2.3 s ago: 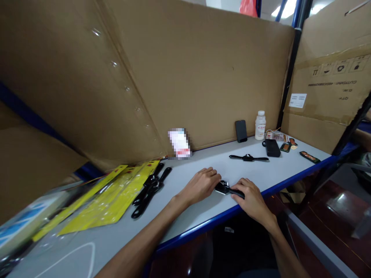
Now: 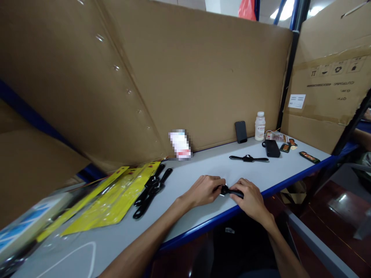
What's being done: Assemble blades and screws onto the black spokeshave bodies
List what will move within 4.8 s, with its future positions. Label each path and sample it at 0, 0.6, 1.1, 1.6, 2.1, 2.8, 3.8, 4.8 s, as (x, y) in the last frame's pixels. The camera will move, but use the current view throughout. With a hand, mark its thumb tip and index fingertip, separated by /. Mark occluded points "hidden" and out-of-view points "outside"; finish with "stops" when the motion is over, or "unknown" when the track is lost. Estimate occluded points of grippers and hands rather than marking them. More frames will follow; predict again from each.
left hand: (219, 187)/(222, 191) (217, 185)/(225, 189) (222, 182)/(218, 185) (223, 180)/(217, 185) (221, 182)/(219, 185) (221, 183)/(217, 182) (221, 183)/(217, 184) (213, 177)/(216, 177)

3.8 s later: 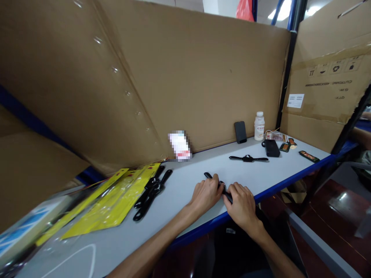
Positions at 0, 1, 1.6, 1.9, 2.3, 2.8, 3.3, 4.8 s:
left hand: (221, 183)/(217, 184) (213, 177)/(216, 178) (216, 188)/(220, 187) (222, 192)/(221, 190) (223, 192)/(221, 191) (222, 192)/(219, 193) (222, 193)/(218, 193) (220, 188)/(217, 191)
right hand: (226, 194)/(227, 195) (226, 194)/(228, 195) (235, 189)/(233, 187) (238, 188)/(230, 184) (239, 188)/(230, 185) (239, 188)/(230, 186) (239, 187)/(230, 185) (217, 205)/(214, 208)

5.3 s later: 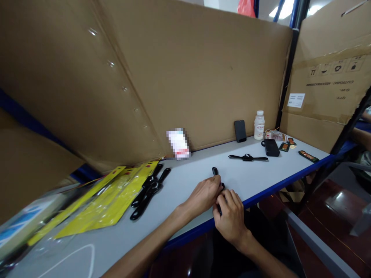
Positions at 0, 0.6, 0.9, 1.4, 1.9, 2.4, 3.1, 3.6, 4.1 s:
black spokeshave: (219, 190) (218, 190) (218, 190) (210, 188) (207, 181) (207, 181) (207, 181) (207, 181) (216, 178)
bunch of black spokeshaves: (150, 188) (150, 188) (150, 188) (150, 188) (150, 188) (157, 175) (174, 191) (209, 185) (209, 184)
left hand: (220, 186)/(218, 189) (220, 186)/(219, 190) (221, 186)/(219, 190) (214, 181)/(216, 182) (200, 168)/(198, 166) (165, 178)/(163, 176) (181, 180)/(180, 178) (210, 172)/(204, 173) (211, 171)/(206, 167)
right hand: (219, 203)/(215, 205) (220, 202)/(216, 206) (220, 202)/(216, 206) (235, 182)/(234, 185) (246, 177)/(245, 180) (247, 178)/(246, 181) (247, 178)/(245, 182) (244, 178)/(243, 181) (225, 189)/(219, 185)

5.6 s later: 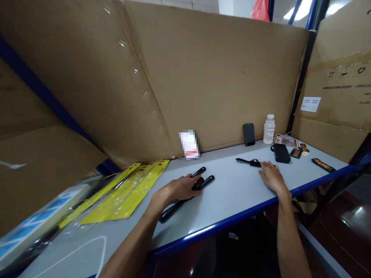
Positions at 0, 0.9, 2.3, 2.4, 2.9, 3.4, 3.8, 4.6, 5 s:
black spokeshave: (188, 193) (177, 192) stops
black spokeshave: (255, 163) (230, 179) (227, 186) (228, 187) (227, 186) (227, 186) (226, 184) (229, 192) (230, 191)
bunch of black spokeshaves: (183, 188) (168, 189) stops
left hand: (200, 192)/(201, 177) (227, 185)/(232, 174) (224, 184)/(227, 184) (226, 185)/(226, 184) (226, 184)/(226, 182) (226, 183)/(225, 181) (226, 182)/(224, 180) (230, 188)/(224, 187) (230, 189)/(224, 188)
right hand: (261, 170)/(259, 163) (237, 191)/(232, 182) (239, 186)/(234, 185) (239, 186)/(234, 185) (238, 186)/(235, 185) (236, 187)/(234, 184) (235, 185)/(233, 183) (240, 188)/(236, 187) (241, 189)/(235, 188)

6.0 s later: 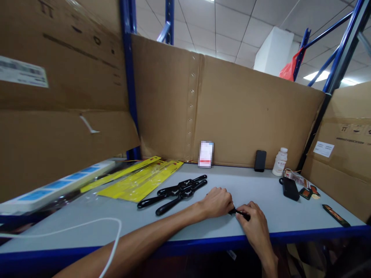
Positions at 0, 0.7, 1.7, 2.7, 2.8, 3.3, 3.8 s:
left hand: (229, 202)/(224, 206) (231, 202)/(228, 205) (229, 198)/(229, 199) (230, 202)/(224, 204) (230, 201)/(224, 205) (230, 201)/(228, 202) (230, 202)/(224, 206)

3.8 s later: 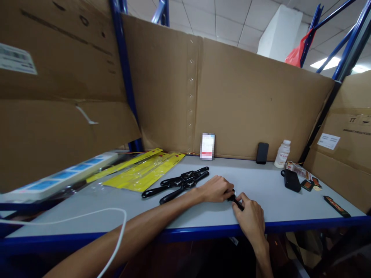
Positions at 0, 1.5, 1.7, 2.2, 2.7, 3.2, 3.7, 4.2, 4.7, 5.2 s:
black spokeshave: (231, 195) (231, 195) (231, 196) (232, 195) (232, 195) (231, 195) (232, 194) (233, 191) (236, 191) (254, 184)
small black cap plate: hidden hidden hidden hidden hidden hidden hidden hidden (234, 189) (234, 198)
left hand: (232, 193)/(226, 196) (233, 194)/(229, 193) (234, 191)/(228, 193) (229, 192)/(232, 192) (226, 195)/(231, 195) (230, 191)/(230, 193) (233, 191)/(234, 190) (236, 193)/(236, 189) (231, 186)/(239, 184) (231, 192)/(235, 191)
right hand: (236, 203)/(236, 202) (235, 203)/(236, 202) (235, 203)/(236, 202) (236, 203)/(235, 203) (236, 203)/(236, 203) (235, 203)/(235, 203) (236, 203)/(236, 202) (238, 200)/(238, 198) (240, 199)/(242, 199) (256, 194)/(258, 196)

